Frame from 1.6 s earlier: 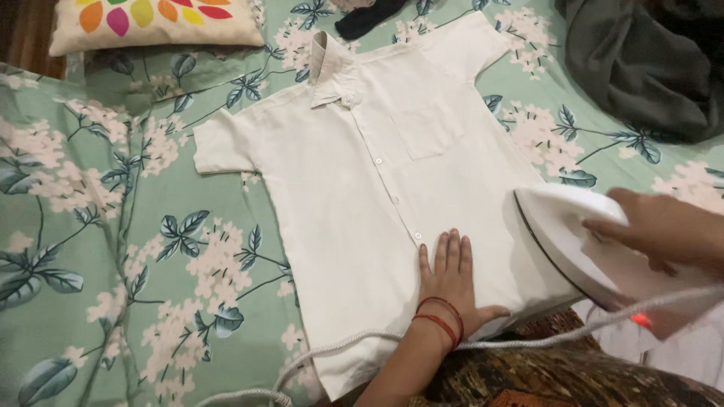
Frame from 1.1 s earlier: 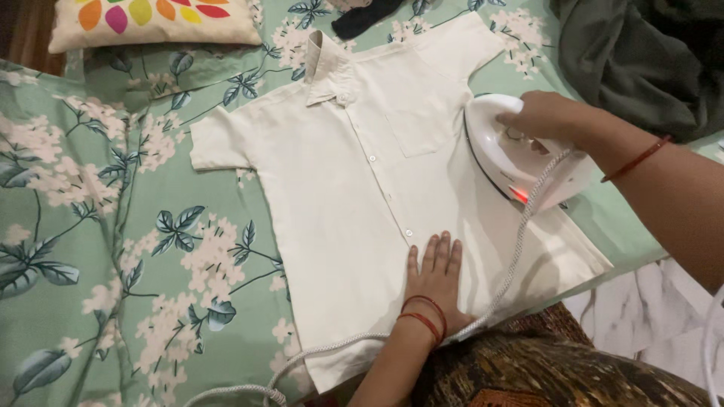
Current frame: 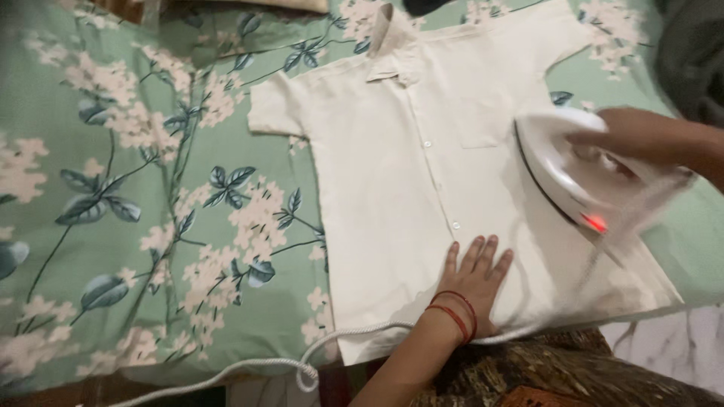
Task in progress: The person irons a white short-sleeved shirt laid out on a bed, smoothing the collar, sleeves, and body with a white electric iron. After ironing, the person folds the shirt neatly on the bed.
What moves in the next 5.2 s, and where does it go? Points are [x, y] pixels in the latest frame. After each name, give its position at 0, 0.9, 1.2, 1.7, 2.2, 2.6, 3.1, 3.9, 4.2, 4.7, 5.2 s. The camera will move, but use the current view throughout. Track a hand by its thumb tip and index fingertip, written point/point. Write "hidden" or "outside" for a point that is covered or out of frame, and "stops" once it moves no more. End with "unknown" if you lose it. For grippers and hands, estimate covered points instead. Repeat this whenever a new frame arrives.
white electric iron: [583, 172] [522, 206] [469, 214] [391, 228] [367, 238] [352, 263] [337, 327] [363, 351] [349, 297] [360, 238] [369, 180]
left hand: [500, 331]/[506, 253] [334, 234]/[304, 223] [326, 235]/[300, 219] [338, 268]/[283, 243] [340, 312]/[288, 287] [344, 346]/[288, 320] [337, 350]/[289, 337] [258, 366]/[221, 356] [324, 324]/[302, 318] [364, 266]/[320, 241] [366, 281]/[322, 253]
right hand: [572, 141]/[593, 152] [523, 194]/[528, 158] [466, 205]/[472, 168] [384, 217]/[389, 180] [359, 224]/[365, 183] [347, 241]/[356, 195] [346, 292]/[361, 253] [369, 316]/[394, 286] [339, 266]/[353, 232] [346, 212]/[361, 184] [352, 159]/[378, 148]

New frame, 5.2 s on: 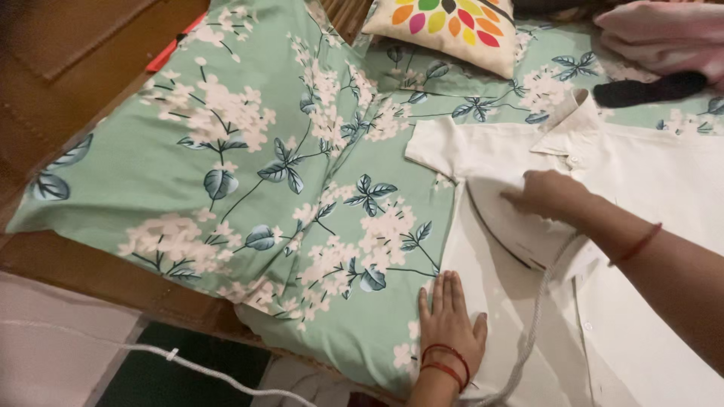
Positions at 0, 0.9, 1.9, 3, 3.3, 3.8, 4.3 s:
white electric iron: [529, 224] [524, 216] [355, 173] [412, 176] stops
white short-sleeved shirt: [600, 271] [600, 271] [600, 271] [600, 271] [654, 275] [696, 300] [706, 303]
left hand: [483, 317]/[449, 273] [505, 327]/[455, 268] [343, 323]/[335, 301] outside/[593, 403] outside outside [522, 372]/[546, 364]
right hand: [503, 200]/[531, 200] [495, 185]/[525, 199] [366, 201]/[373, 177] outside outside outside outside

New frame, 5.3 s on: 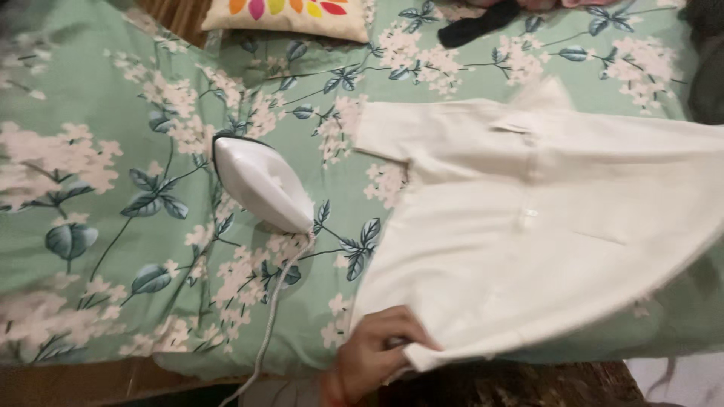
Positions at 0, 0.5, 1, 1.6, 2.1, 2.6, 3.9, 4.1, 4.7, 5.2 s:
white short-sleeved shirt: [526, 215] outside outside [525, 209] [502, 189] [526, 202] [530, 215] [526, 218] [519, 197] [479, 179]
left hand: [419, 355]/[427, 347] [635, 373]/[665, 384] [501, 284]/[519, 270] [323, 222]/[325, 210] [336, 192]/[339, 181] [365, 276]/[346, 286] [437, 251]/[441, 226] [430, 239]/[436, 220] [412, 212]/[415, 211] [332, 121]/[337, 119]
right hand: [712, 154]/[713, 155] outside outside [597, 26]/[591, 20] [563, 77]/[563, 63] [707, 252]/[723, 256] outside/[719, 179] [708, 150]/[702, 168] [574, 112]/[577, 90] [557, 34]/[567, 21]

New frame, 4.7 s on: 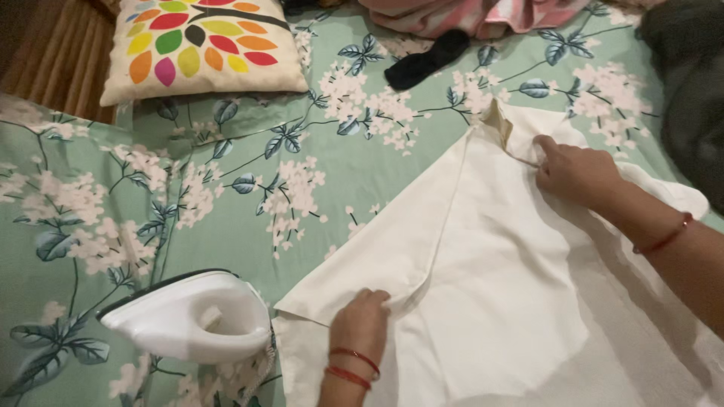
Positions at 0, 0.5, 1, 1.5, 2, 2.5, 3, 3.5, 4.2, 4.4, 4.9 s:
white short-sleeved shirt: [498, 283] [451, 263] [458, 268] [458, 268] [458, 268] [458, 268] [436, 255] [433, 249] [424, 241] [419, 239] [430, 231]
left hand: [382, 305]/[384, 301] [277, 196]/[282, 193] [374, 197]/[352, 173] [368, 219]/[332, 198] [341, 338]/[292, 320] outside outside [308, 406]/[313, 394] outside outside outside
right hand: [540, 169]/[539, 143] [509, 79]/[516, 63] [455, 162]/[453, 127] [480, 211]/[490, 171] [564, 282]/[587, 238] outside/[398, 400] [300, 320]/[269, 306] [291, 309]/[289, 300] [276, 324]/[285, 309] [263, 316]/[267, 302] [256, 270]/[255, 256]

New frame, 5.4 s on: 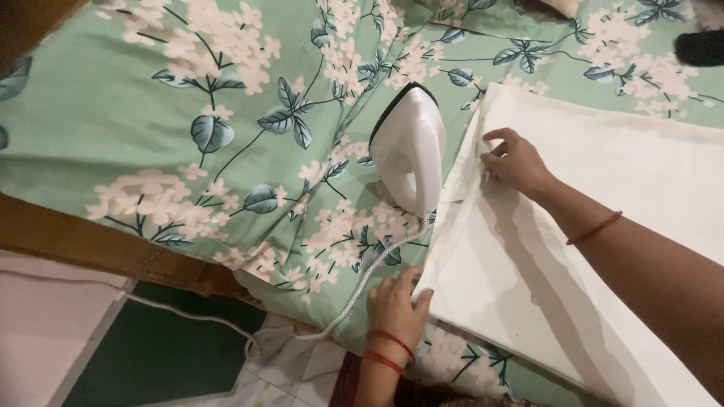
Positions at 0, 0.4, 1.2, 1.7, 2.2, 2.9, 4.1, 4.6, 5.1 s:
white electric iron: [408, 149] [408, 149] [408, 149] [408, 149] [400, 134] outside outside outside outside
white short-sleeved shirt: [622, 220] [621, 220] [598, 245] [611, 228] [626, 293] stops
left hand: [431, 293]/[420, 274] [430, 292]/[428, 276] [417, 300]/[418, 282] [421, 314]/[429, 302] [420, 304]/[422, 308] [555, 343]/[569, 324] outside [596, 249]/[581, 204] [593, 212]/[571, 174]
right hand: [486, 157]/[490, 139] [475, 174]/[458, 158] [496, 112]/[495, 111] [494, 163]/[492, 130] [406, 167]/[395, 159] outside outside outside outside

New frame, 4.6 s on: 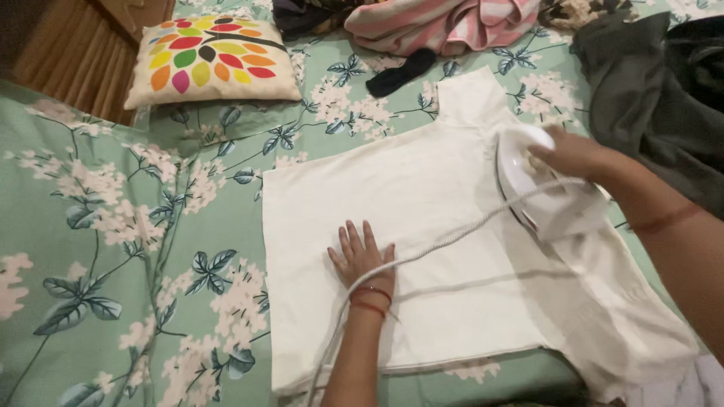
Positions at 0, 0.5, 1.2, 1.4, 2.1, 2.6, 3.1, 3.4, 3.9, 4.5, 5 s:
white electric iron: [545, 183] [544, 169] [513, 160] [517, 181] [491, 194] [463, 164] [443, 162] [429, 202] [396, 205] [359, 207] [307, 220]
left hand: [393, 249]/[364, 224] [378, 223]/[350, 205] [366, 245]/[335, 224] [330, 292]/[289, 274] [349, 202]/[331, 184] [309, 203]/[288, 190] [280, 189]/[250, 184] [268, 188]/[260, 185] [256, 212]/[235, 209] [259, 251]/[221, 237] [249, 252]/[214, 242]
right hand: [529, 150]/[543, 131] [532, 137]/[540, 126] [501, 129]/[509, 119] [504, 151]/[515, 135] [476, 163]/[482, 146] [443, 133]/[452, 119] [421, 133]/[430, 120] [411, 174]/[420, 156] [369, 182]/[375, 163] [328, 187]/[335, 169] [270, 201]/[279, 184]

